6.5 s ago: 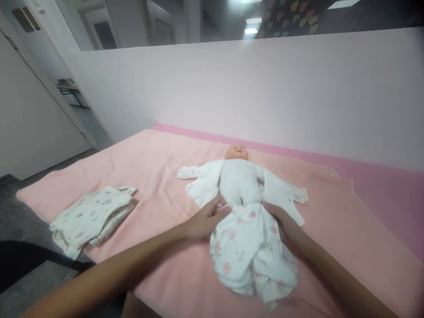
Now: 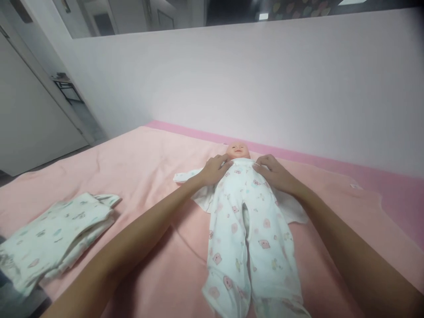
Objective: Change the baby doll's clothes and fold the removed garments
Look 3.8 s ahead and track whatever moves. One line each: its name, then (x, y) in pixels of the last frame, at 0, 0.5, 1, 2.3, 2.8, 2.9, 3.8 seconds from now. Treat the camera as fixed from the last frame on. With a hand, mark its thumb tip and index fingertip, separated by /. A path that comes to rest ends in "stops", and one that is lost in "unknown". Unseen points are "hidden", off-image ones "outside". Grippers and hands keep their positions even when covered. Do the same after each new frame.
left hand: (232, 162)/(227, 167) (230, 162)/(224, 174) (226, 163)/(228, 168) (220, 183)/(226, 175) (226, 181)/(227, 171) (226, 179)/(226, 170) (227, 167)/(224, 170)

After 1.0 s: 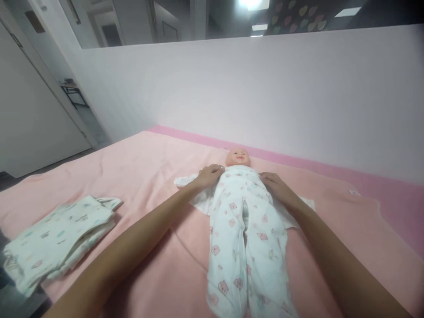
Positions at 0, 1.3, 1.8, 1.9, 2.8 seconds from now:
left hand: (226, 168)/(228, 173) (220, 187)/(226, 179) (226, 185)/(227, 175) (226, 183)/(226, 175) (227, 172)/(224, 174)

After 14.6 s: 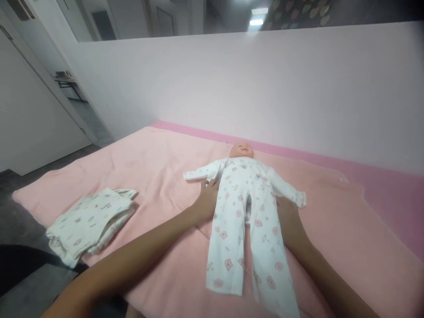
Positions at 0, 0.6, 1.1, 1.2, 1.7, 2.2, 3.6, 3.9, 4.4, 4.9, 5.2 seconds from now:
white baby pants with pink print: (248, 223) (248, 224) (252, 228) (251, 228) (249, 238) (254, 259) stops
white long-sleeved baby shirt: (246, 178) (245, 181) (245, 184) (245, 183) (245, 188) (247, 190) (249, 193) (246, 188) (246, 193) (250, 192) (251, 190)
baby doll: (246, 182) (245, 183) (247, 186) (247, 186) (245, 190) stops
left hand: (228, 198)/(233, 190) (212, 203)/(217, 207) (227, 219)/(228, 215) (223, 214)/(226, 212) (224, 223)/(227, 226) (202, 191)/(197, 193) (231, 223)/(238, 213) (216, 221)/(220, 207) (219, 209)/(218, 210) (246, 163)/(242, 168) (245, 175)/(247, 166)

